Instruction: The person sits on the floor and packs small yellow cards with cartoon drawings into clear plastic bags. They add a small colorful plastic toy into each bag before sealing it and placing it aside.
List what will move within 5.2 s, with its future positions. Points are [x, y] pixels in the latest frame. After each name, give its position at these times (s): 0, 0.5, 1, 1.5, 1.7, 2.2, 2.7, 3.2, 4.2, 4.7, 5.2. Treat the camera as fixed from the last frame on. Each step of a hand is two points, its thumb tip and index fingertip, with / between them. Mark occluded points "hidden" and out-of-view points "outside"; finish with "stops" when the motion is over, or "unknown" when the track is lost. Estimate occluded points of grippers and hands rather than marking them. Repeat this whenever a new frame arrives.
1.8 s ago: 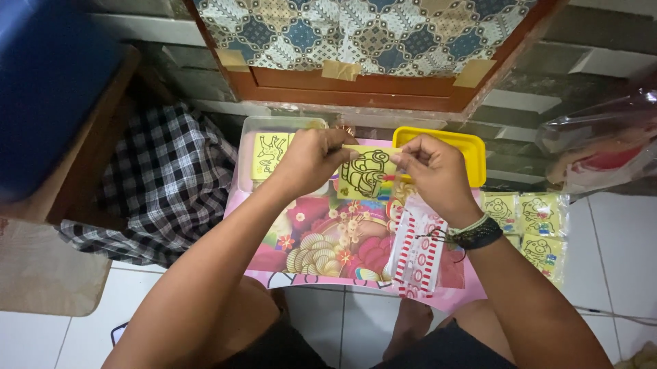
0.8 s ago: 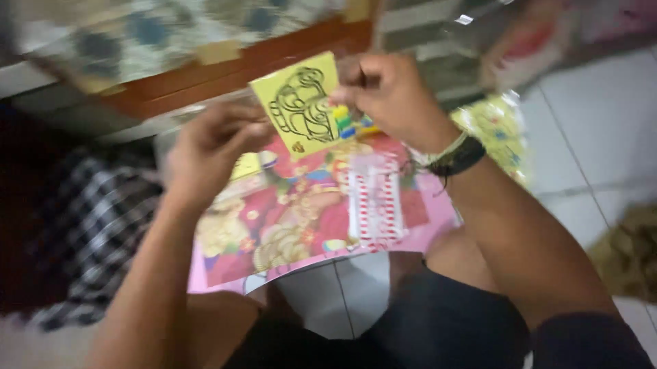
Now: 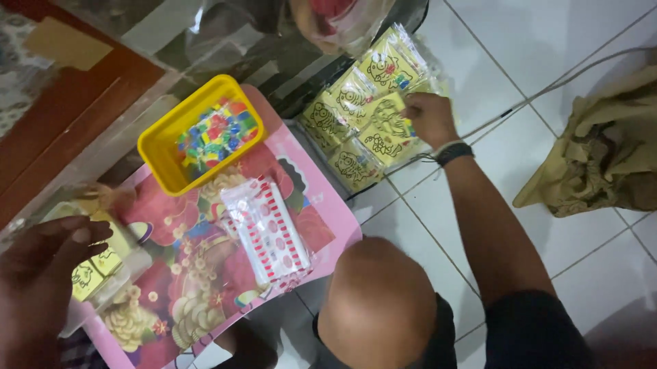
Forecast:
bagged yellow card with car drawing: [390, 119] [365, 145] [384, 133] [389, 139] [377, 125] [377, 125] [377, 125] [377, 125] hidden hidden hidden
clear plastic bag: hidden hidden hidden hidden hidden hidden hidden hidden [244, 179] [101, 244] [103, 238]
left hand: [79, 241]/[82, 226] [109, 228]/[111, 214] [111, 228]/[116, 221] [114, 228]/[118, 214] [112, 229]/[118, 216] [124, 220]/[126, 209] [111, 245]/[112, 228] [87, 275]/[85, 256] [60, 273]/[50, 253] [96, 256]/[96, 241] [99, 260]/[99, 241]
right hand: [408, 115]/[409, 115] [380, 143]/[376, 143] [358, 151]/[358, 137] [353, 177]/[355, 149] [354, 176]/[373, 143] [348, 179]/[376, 145] [361, 126]/[354, 118] [252, 154]/[252, 155] [224, 153]/[221, 154] [47, 232]/[59, 224] [76, 211]/[90, 216]

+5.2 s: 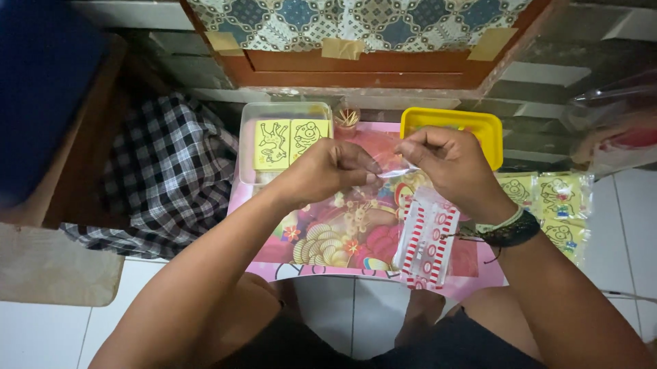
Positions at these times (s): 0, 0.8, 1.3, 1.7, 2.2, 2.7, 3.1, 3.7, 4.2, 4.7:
clear plastic bag: [390, 172] [374, 156] [394, 168] [375, 160] [375, 177] [313, 131] [233, 143] [244, 129] [303, 125] [355, 151]
yellow card with fish drawing: [309, 138] [309, 138] [309, 138] [309, 138] [309, 138] [309, 138] [311, 135] [348, 120] [407, 97] [398, 115]
left hand: [372, 181]/[380, 170] [354, 133]/[353, 135] [391, 206]/[398, 129] [361, 159]/[372, 131] [362, 184]/[377, 168] [280, 154]/[288, 144] [210, 163]/[217, 148] [219, 153]/[223, 143] [274, 150]/[276, 140] [327, 162]/[332, 155]
right hand: [403, 147]/[399, 155] [405, 162]/[395, 147] [429, 139]/[401, 152] [390, 175]/[387, 154] [391, 178]/[388, 176] [357, 145]/[349, 132] [308, 164]/[314, 153] [322, 126]/[324, 128] [444, 119]/[455, 68] [435, 130]/[440, 128]

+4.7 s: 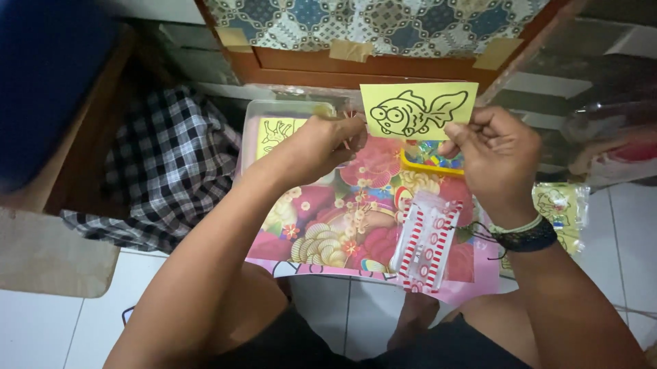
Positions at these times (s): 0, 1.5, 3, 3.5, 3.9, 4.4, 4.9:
clear plastic bag: [372, 147] [370, 171] [364, 179] [362, 184] [394, 131] [396, 126] [354, 113]
yellow card with fish drawing: [418, 112] [389, 151] [360, 182] [356, 190] [380, 134] [384, 128] [341, 118]
left hand: [343, 156]/[350, 150] [368, 175]/[379, 141] [376, 170]/[385, 141] [376, 180]/[387, 148] [365, 148]/[359, 127] [360, 131]/[364, 114] [323, 126]/[322, 103]
right hand: [452, 129]/[458, 128] [418, 149]/[421, 139] [396, 180]/[398, 165] [394, 185]/[394, 183] [429, 136]/[430, 143] [426, 137]/[432, 142] [469, 167]/[467, 155]

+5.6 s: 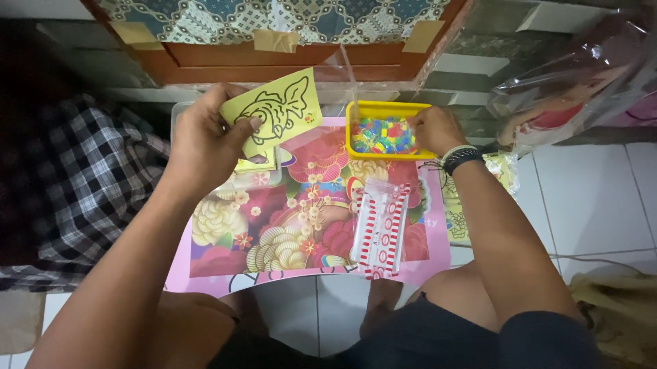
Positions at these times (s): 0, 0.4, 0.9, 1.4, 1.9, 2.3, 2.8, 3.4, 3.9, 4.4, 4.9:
clear plastic bag: [287, 103] [300, 101] [306, 101] [314, 107] [326, 115] [328, 120] [329, 118] [324, 121] [334, 131] [349, 135] [345, 131]
yellow card with fish drawing: [272, 111] [285, 108] [290, 107] [298, 113] [309, 119] [311, 122] [310, 119] [307, 124] [320, 133] [337, 139] [331, 135]
small multicolored plastic strip: [415, 127] [417, 99] [413, 112] [425, 86] [406, 94] [394, 113] [386, 122] [378, 117] [363, 129] [348, 138] [333, 145]
left hand: [252, 119]/[249, 97] [260, 121]/[257, 91] [272, 115]/[267, 90] [277, 119]/[273, 97] [288, 126]/[285, 105] [289, 128]/[287, 107] [288, 126]/[285, 104] [286, 128]/[284, 106] [304, 142]/[303, 118] [322, 151]/[316, 127] [317, 145]/[310, 124]
right hand: [420, 130]/[411, 130] [428, 104]/[428, 102] [414, 109]/[419, 101] [426, 91]/[421, 73] [408, 95]/[413, 80] [391, 112]/[393, 96] [389, 124]/[390, 117] [389, 110]/[390, 103] [376, 136]/[370, 121] [364, 138]/[365, 125] [369, 136]/[349, 136]

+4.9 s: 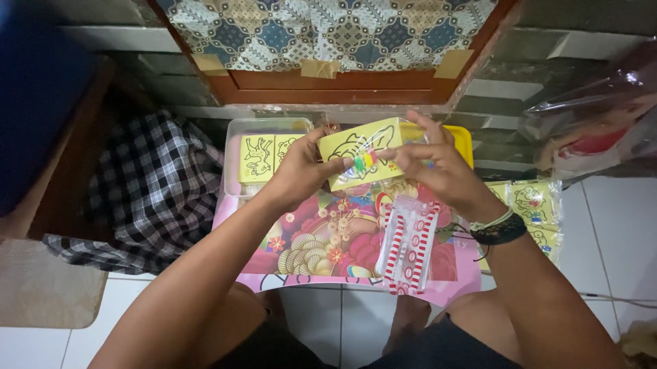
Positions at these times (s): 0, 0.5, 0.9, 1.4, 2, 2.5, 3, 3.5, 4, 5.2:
clear plastic bag: [374, 151] [366, 144] [357, 132] [309, 96] [280, 102] [280, 101] [312, 108] [355, 132] [366, 154] [363, 146]
yellow card with fish drawing: [361, 154] [353, 146] [344, 136] [295, 100] [268, 107] [268, 106] [298, 111] [340, 134] [352, 155] [345, 146]
small multicolored plastic strip: [362, 163] [348, 160] [337, 149] [288, 116] [260, 124] [259, 123] [288, 127] [328, 148] [338, 167] [331, 160]
wooden toothpick: hidden hidden hidden hidden hidden hidden [436, 91] [404, 139] hidden hidden
left hand: [348, 162]/[344, 145] [341, 151]/[336, 133] [330, 138]/[325, 120] [282, 109]/[274, 94] [256, 117]/[250, 95] [257, 117]/[250, 96] [283, 121]/[276, 103] [326, 138]/[321, 117] [337, 161]/[336, 140] [332, 147]/[329, 133]
right hand: [394, 154]/[377, 155] [399, 158]/[403, 170] [398, 143]/[403, 154] [379, 145]/[373, 139] [340, 119]/[347, 124] [361, 121]/[366, 122] [456, 108]/[452, 98] [416, 148]/[411, 139] [399, 155]/[398, 151] [417, 140]/[417, 128]

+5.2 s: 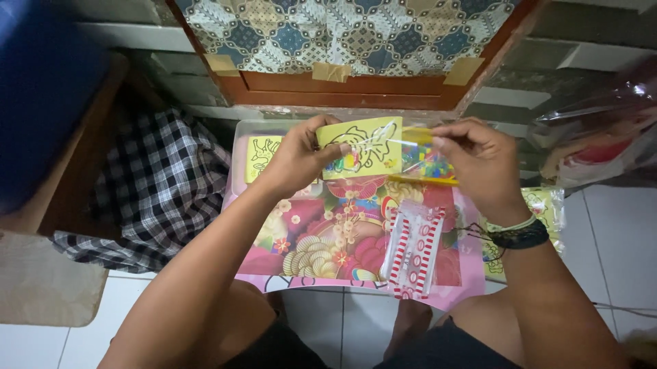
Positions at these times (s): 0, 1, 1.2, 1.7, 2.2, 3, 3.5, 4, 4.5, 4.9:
clear plastic bag: [378, 149] [388, 132] [394, 139] [376, 164] [373, 175] [368, 178] [374, 179] [378, 170] [369, 170] [369, 173]
yellow card with fish drawing: [360, 149] [375, 138] [383, 146] [373, 169] [373, 177] [368, 179] [373, 184] [378, 173] [369, 172] [369, 175]
small multicolored plastic strip: [346, 162] [364, 162] [378, 169] [376, 185] [384, 193] [380, 197] [384, 200] [386, 191] [375, 190] [377, 192]
left hand: [347, 149]/[345, 135] [365, 149]/[355, 138] [374, 162]/[363, 151] [375, 167]/[373, 156] [376, 159]/[378, 154] [375, 151]/[376, 142] [375, 151]/[380, 149] [362, 148]/[348, 95] [361, 155]/[369, 134] [364, 157]/[375, 135]
right hand: [431, 145]/[432, 133] [415, 139]/[416, 136] [432, 130]/[430, 127] [416, 141]/[415, 135] [404, 153]/[405, 148] [394, 163]/[395, 164] [412, 146]/[406, 151] [421, 143]/[418, 142] [409, 147]/[436, 117] [397, 161]/[400, 141]

